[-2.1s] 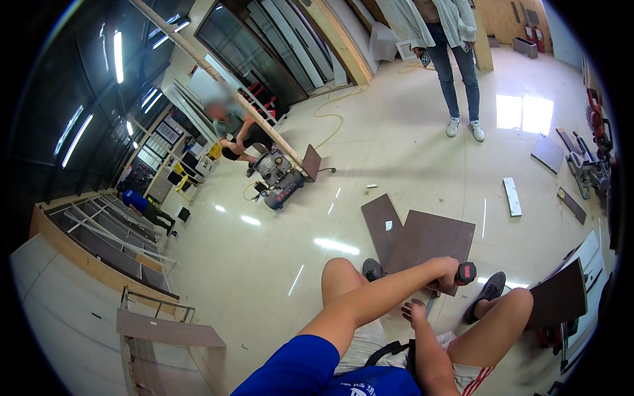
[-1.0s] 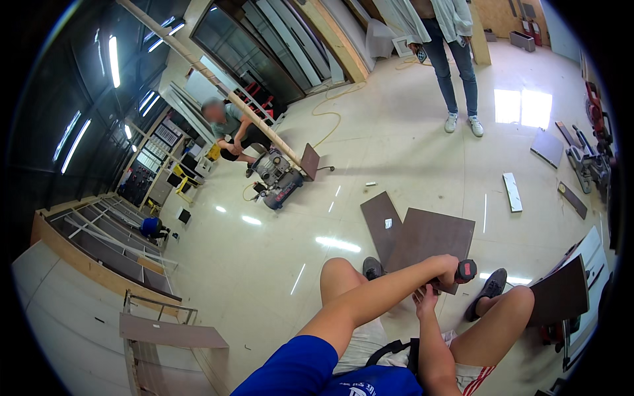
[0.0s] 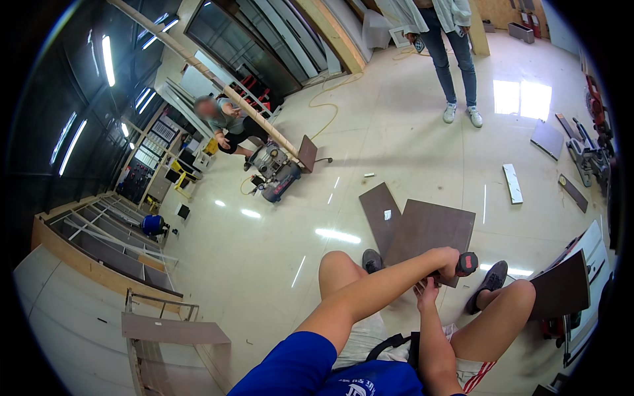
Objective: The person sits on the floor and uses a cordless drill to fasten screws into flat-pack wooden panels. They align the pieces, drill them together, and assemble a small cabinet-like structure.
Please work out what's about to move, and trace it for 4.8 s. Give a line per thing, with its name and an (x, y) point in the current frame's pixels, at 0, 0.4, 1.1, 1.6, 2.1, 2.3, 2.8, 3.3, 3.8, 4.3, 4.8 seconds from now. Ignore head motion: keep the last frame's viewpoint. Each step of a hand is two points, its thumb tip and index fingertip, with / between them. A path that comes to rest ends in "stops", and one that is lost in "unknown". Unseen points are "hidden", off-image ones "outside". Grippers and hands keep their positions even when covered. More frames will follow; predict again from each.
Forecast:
red and black cordless drill: (464, 264) (465, 264) (464, 266) (466, 265) (464, 266) (464, 267) (463, 267) (464, 267) (459, 264) (453, 262) (449, 261)
square brown wooden panel: (430, 238) (432, 238) (430, 238) (433, 237) (431, 238) (431, 239) (430, 239) (430, 240) (437, 233) (441, 237) (444, 238)

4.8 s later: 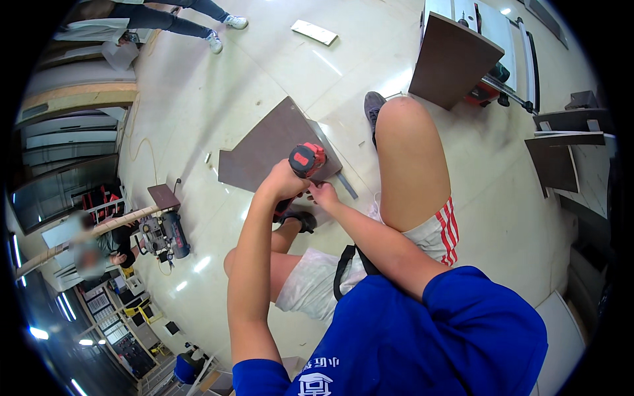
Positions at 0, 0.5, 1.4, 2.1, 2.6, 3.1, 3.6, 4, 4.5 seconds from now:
red and black cordless drill: (305, 162) (298, 169) (291, 186) (303, 196) (310, 198) (310, 198) (308, 197) (308, 197) (311, 191)
left hand: (307, 183)/(304, 177) (303, 188)/(305, 178) (304, 199)/(305, 191) (311, 206)/(312, 196) (315, 211)/(311, 196) (315, 211)/(313, 199) (314, 205)/(313, 200) (314, 208)/(313, 200) (311, 202)/(308, 189)

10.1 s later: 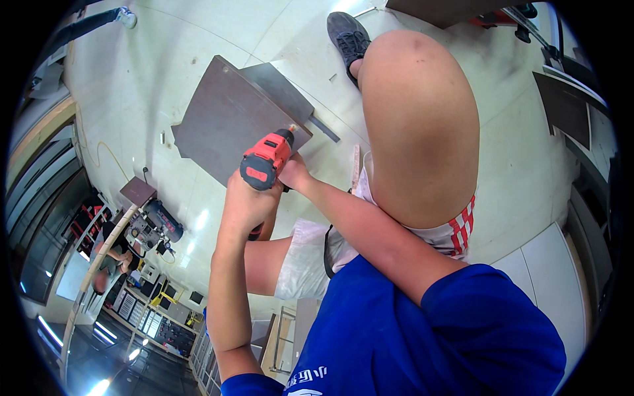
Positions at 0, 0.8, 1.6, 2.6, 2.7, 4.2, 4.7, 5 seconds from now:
red and black cordless drill: (266, 160) (266, 159) (265, 159) (266, 160) (266, 160) (188, 226) (180, 228) (181, 233)
square brown wooden panel: (235, 121) (234, 122) (233, 122) (234, 121) (234, 120) (259, 100) (242, 89) (238, 78)
left hand: (276, 182)/(273, 175) (276, 181)/(277, 172) (276, 181)/(276, 172) (277, 180)/(277, 174) (278, 180)/(277, 174) (186, 218)/(184, 211) (181, 222)/(177, 215) (178, 226)/(175, 219)
right hand: (265, 158)/(269, 150) (265, 157)/(269, 153) (265, 155)/(268, 152) (267, 153)/(268, 152) (267, 154)/(267, 152) (290, 132)/(297, 136) (245, 99)/(256, 85) (235, 76)/(243, 72)

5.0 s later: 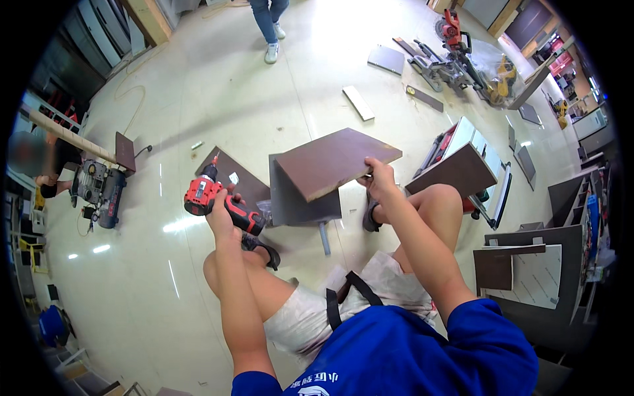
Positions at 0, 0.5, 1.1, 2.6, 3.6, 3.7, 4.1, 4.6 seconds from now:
red and black cordless drill: (212, 198) (210, 199) (147, 229) hidden hidden hidden hidden hidden
square brown wooden panel: (335, 161) (335, 161) (317, 185) (312, 192) (296, 184) (303, 184) (283, 181) (312, 197)
long dark brown wooden panel: (457, 172) (457, 172) (457, 172) (457, 172) (429, 128) (421, 132) (374, 169) (366, 176)
left hand: (224, 190)/(220, 185) (223, 191)/(219, 186) (158, 220)/(155, 215) (229, 225)/(227, 224) (273, 212)/(269, 220) (277, 212)/(273, 214) (249, 227)/(252, 224) (278, 241)/(280, 236)
right hand: (366, 157)/(362, 159) (366, 169)/(363, 170) (349, 195)/(347, 195) (491, 190)/(503, 179) (445, 135)/(448, 129) (435, 137)/(438, 132) (388, 167)/(392, 162) (370, 201)/(377, 187)

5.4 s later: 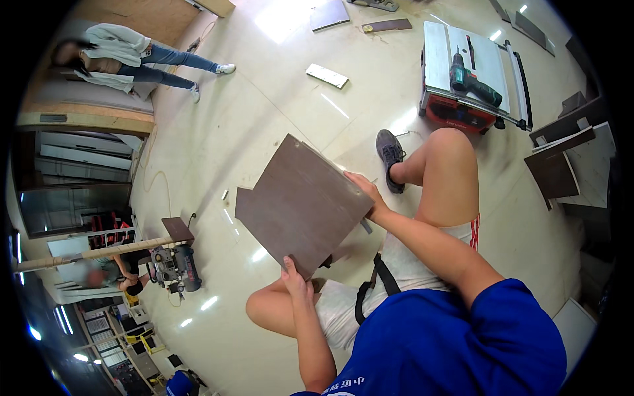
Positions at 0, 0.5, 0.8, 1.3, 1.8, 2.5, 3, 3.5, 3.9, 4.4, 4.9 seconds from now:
square brown wooden panel: (304, 204) (300, 206) (301, 206) (298, 205) (276, 225) (272, 225) (259, 231) (228, 242) (278, 215) (313, 203) (323, 198)
long dark brown wooden panel: (335, 170) (330, 168) (330, 168) (335, 162) (355, 133) (373, 93) (390, 103) (391, 106) (406, 98) (416, 98) (419, 94)
left hand: (286, 258)/(290, 251) (278, 258)/(284, 252) (276, 258)/(283, 252) (277, 259)/(284, 253) (273, 282)/(277, 272) (264, 286)/(272, 269) (264, 289)/(272, 272) (283, 261)/(298, 266) (322, 238)/(327, 244) (343, 234)/(349, 241) (350, 235)/(359, 235)
right hand: (346, 197)/(346, 172) (342, 196)/(342, 173) (343, 195)/(342, 174) (352, 179)/(352, 161) (368, 122)/(378, 115) (401, 34)/(384, 41) (444, 56)/(422, 51) (446, 68)/(430, 66) (467, 69)/(456, 70) (475, 66)/(466, 67) (475, 58)/(467, 56)

